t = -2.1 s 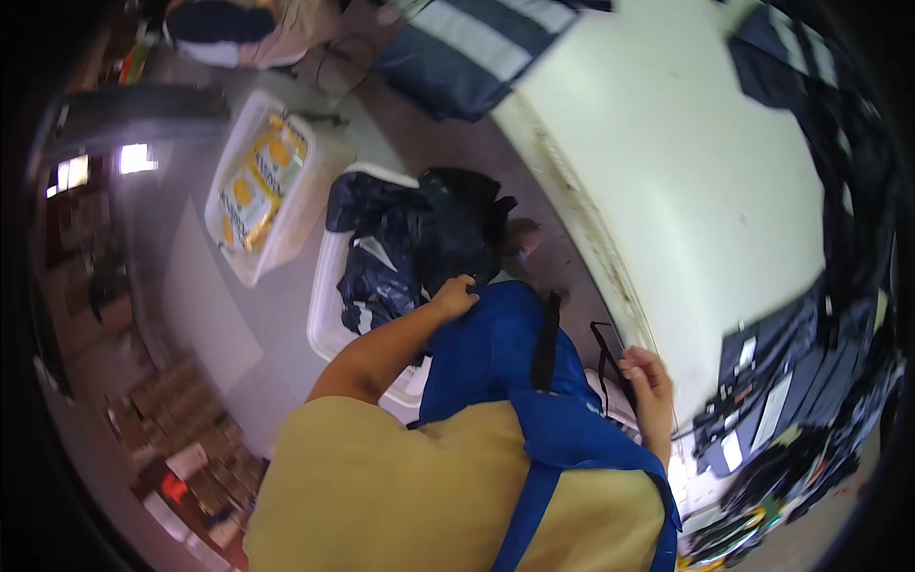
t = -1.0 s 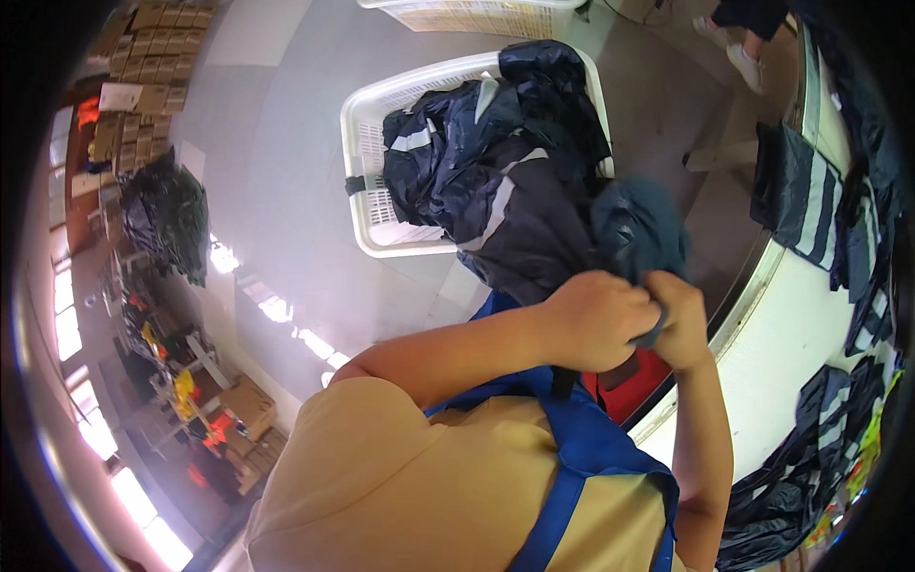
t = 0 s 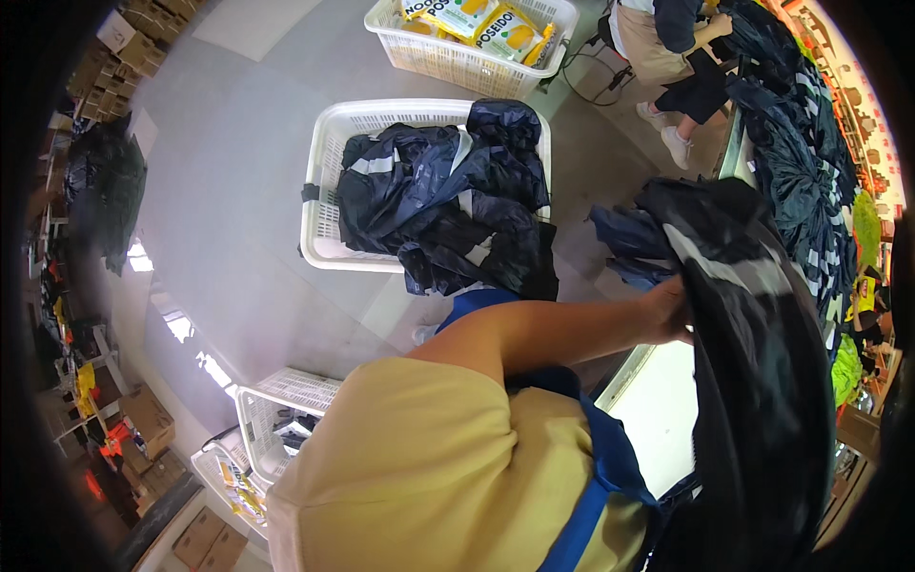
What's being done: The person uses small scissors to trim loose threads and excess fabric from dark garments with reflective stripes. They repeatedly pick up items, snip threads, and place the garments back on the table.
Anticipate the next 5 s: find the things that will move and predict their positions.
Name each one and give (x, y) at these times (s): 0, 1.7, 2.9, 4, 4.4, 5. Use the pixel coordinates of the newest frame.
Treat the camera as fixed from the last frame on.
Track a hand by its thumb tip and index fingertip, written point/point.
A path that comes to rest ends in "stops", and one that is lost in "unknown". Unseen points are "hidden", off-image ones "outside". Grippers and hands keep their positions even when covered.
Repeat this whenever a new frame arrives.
dark navy jacket with reflective stripes: (751, 343) (727, 485) (694, 458) (678, 445) (683, 444) (690, 455)
left hand: (704, 269)/(726, 288) (656, 492)/(672, 503) (640, 372)/(658, 381) (656, 359)/(660, 334) (589, 453)/(604, 455) (628, 441)/(630, 450)
right hand: (810, 464)/(813, 451) (659, 524)/(666, 521) (570, 511)/(576, 510) (610, 427)/(635, 434) (653, 444)/(651, 442) (608, 443)/(635, 447)

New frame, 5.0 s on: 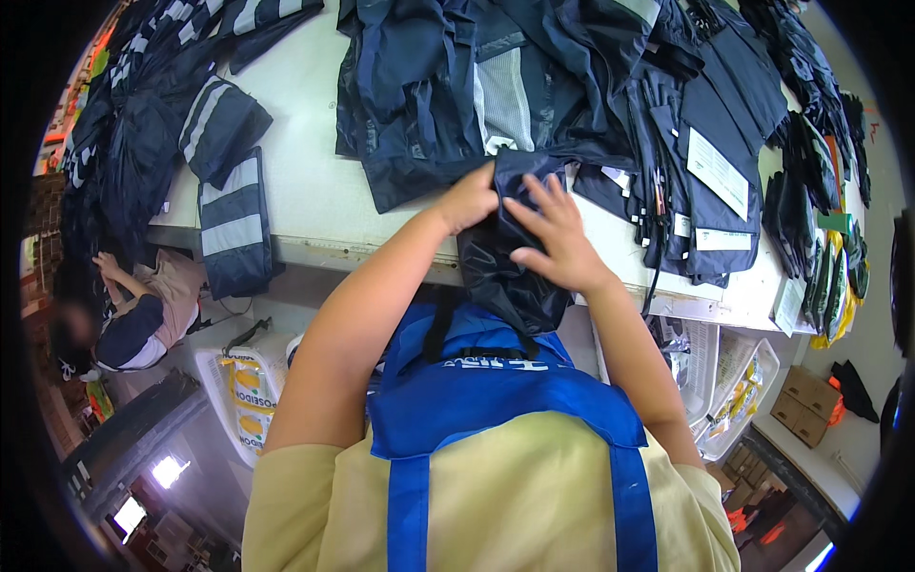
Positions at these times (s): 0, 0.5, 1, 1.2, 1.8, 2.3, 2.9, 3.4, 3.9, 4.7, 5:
dark navy jacket with reflective stripes: (493, 93) (484, 93) (468, 37) (479, 13) (475, 31) (482, 40) (489, 38) (483, 29) (473, 52) (471, 74) (466, 77)
left hand: (510, 205)/(529, 173) (509, 253)/(521, 209) (512, 264)/(513, 240) (510, 245)/(513, 232) (513, 206)/(502, 202) (507, 210)/(498, 194) (499, 183)/(492, 168) (467, 176)/(471, 152) (440, 191)/(440, 175) (537, 211)/(530, 201) (539, 217)/(529, 216)
right hand: (515, 255)/(512, 202) (573, 271)/(543, 251) (533, 224)/(547, 186) (536, 249)/(531, 226) (525, 204)/(524, 195) (525, 191)/(531, 158) (525, 173)/(530, 143) (531, 182)/(537, 162) (518, 183)/(530, 181) (562, 212)/(561, 204) (551, 221)/(551, 211)

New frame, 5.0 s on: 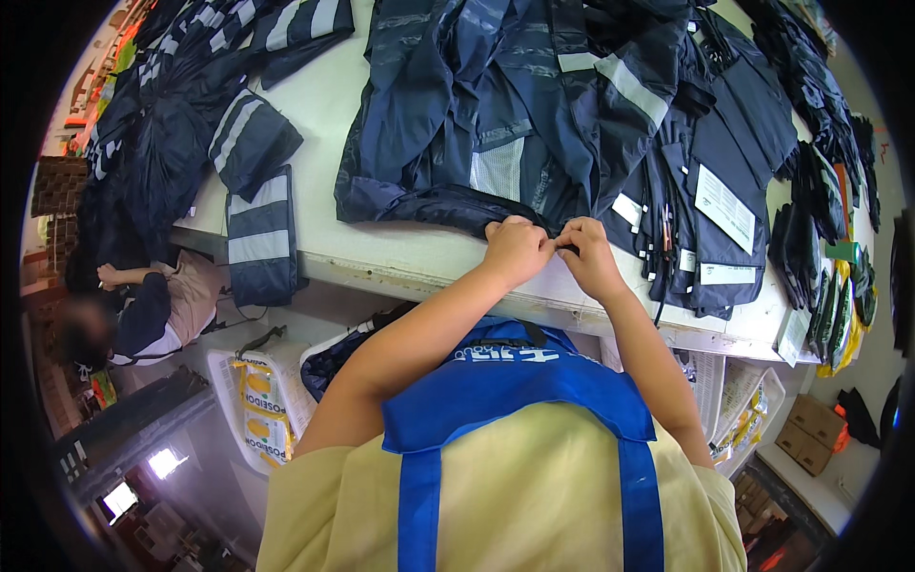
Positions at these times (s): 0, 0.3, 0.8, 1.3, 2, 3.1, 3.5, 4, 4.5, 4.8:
dark navy jacket with reflective stripes: (486, 114) (479, 119) (487, 139) (520, 152) (511, 177) (474, 179) (435, 177) (417, 164) (420, 156) (421, 157)
small thread scissors with a dark cord: (668, 236) (668, 236) (667, 218) (673, 256) (632, 271) (583, 279) (384, 252) (293, 276) (330, 248) (330, 246)
left hand: (550, 249)/(541, 248) (526, 240)/(521, 242) (511, 259)/(504, 215) (559, 296)/(559, 287) (540, 312)/(536, 310) (332, 252)/(328, 260) (368, 256)/(352, 262) (379, 265)/(368, 267) (386, 241)/(371, 242) (389, 248)/(379, 241)
right hand: (561, 254)/(561, 244) (567, 253)/(569, 249) (657, 217)/(666, 204) (678, 243)/(673, 235) (603, 291)/(601, 258) (589, 270)/(585, 251) (459, 257)/(463, 226) (390, 268)/(390, 235) (423, 251)/(420, 215) (424, 250)/(420, 216)

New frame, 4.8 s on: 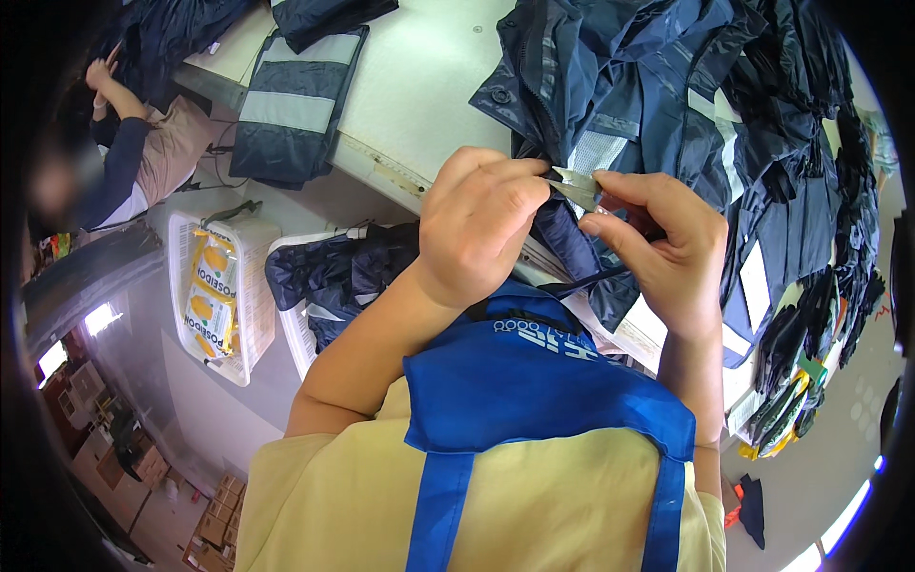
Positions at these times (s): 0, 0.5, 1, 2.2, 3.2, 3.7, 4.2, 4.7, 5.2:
dark navy jacket with reflective stripes: (622, 114) (626, 117) (641, 117) (664, 147) (698, 210) (703, 223) (708, 229) (719, 251) (715, 233)
small thread scissors with a dark cord: (583, 192) (609, 211) (621, 229) (734, 334) (729, 295) (694, 332) (705, 333) (675, 395) (693, 331)
left hand: (527, 191)/(539, 184) (546, 212)/(561, 193) (554, 228)/(568, 215) (537, 65)/(555, 41) (631, 273)/(646, 249) (613, 303)/(655, 265) (608, 325)/(662, 279) (610, 334)/(659, 297) (632, 336)/(673, 290)
right hand: (587, 223)/(603, 183) (611, 238)/(630, 207) (629, 250)/(644, 228) (733, 328)/(701, 318) (674, 286)/(697, 255) (660, 311)/(681, 301) (661, 319)/(681, 308) (635, 389)/(648, 382) (684, 349)/(716, 319)

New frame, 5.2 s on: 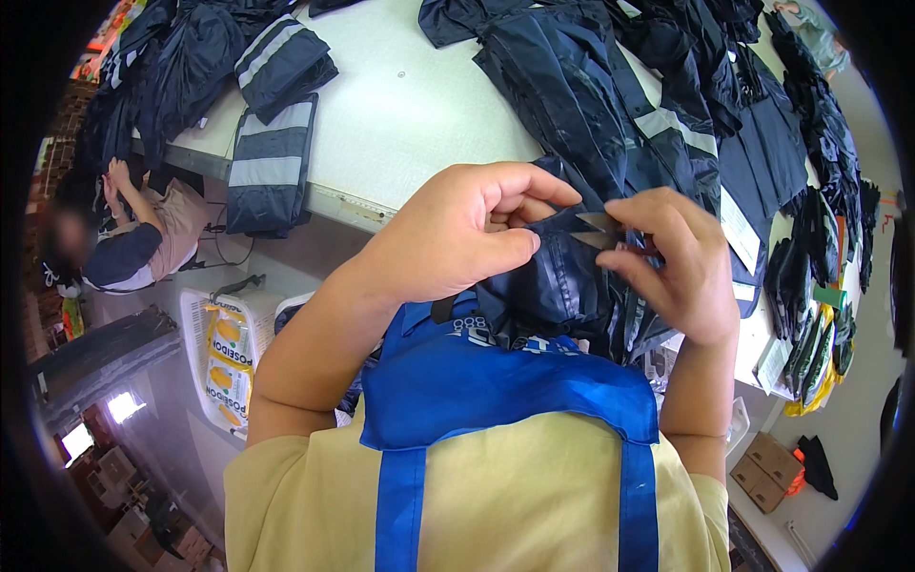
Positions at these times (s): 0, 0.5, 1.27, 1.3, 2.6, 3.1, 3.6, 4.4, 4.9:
dark navy jacket with reflective stripes: (593, 143) (594, 137) (593, 128) (593, 128) (603, 128) (606, 138) (602, 145) (597, 145) (588, 166)
small thread scissors with a dark cord: (606, 233) (582, 226) (598, 220) (598, 220) (606, 216) (670, 189) (588, 216) (560, 190) (565, 200)
left hand: (533, 248)/(569, 203) (539, 247)/(573, 203) (549, 245)/(573, 195) (552, 247)/(573, 195) (552, 247)/(579, 194) (544, 252)/(574, 195) (506, 226)/(538, 184) (497, 260)/(461, 175) (294, 222)/(280, 158)
right hand: (609, 257)/(621, 211) (597, 245)/(601, 208) (606, 242)/(608, 197) (605, 242)/(607, 197) (619, 234)/(621, 194) (653, 219)/(650, 161) (535, 262)/(549, 211) (516, 197)/(534, 189) (567, 208)/(571, 190)

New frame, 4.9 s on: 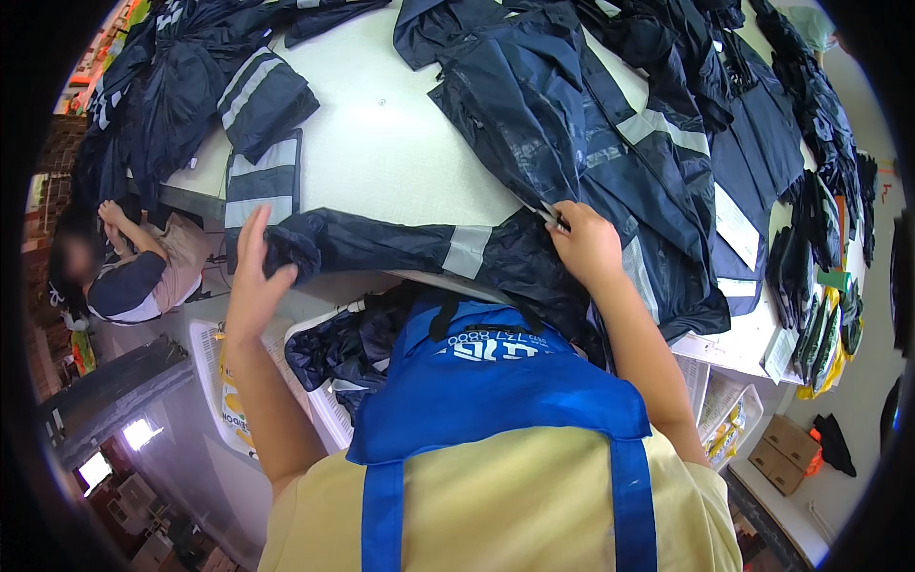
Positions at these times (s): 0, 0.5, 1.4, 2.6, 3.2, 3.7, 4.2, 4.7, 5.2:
dark navy jacket with reflective stripes: (572, 186) (531, 185) (506, 152) (516, 139) (520, 168) (525, 185) (582, 183) (540, 190) (515, 174)
small thread scissors with a dark cord: (553, 219) (526, 319) (554, 175) (508, 186) (582, 165) (661, 186) (592, 322) (579, 321) (605, 173)
left hand: (288, 269)/(266, 207) (378, 148)/(395, 134) (438, 190)/(425, 129) (453, 206)/(425, 179) (468, 208)/(439, 178) (329, 153)/(311, 112) (593, 110)/(602, 111) (441, 169)/(419, 113) (539, 278)/(569, 232)
right hand: (556, 227)/(558, 208) (534, 320)/(514, 303) (510, 201)/(508, 188) (494, 221)/(529, 176) (569, 186)/(570, 162) (660, 196)/(671, 188) (599, 329)/(590, 311) (578, 330)/(572, 320) (572, 172)/(586, 134)

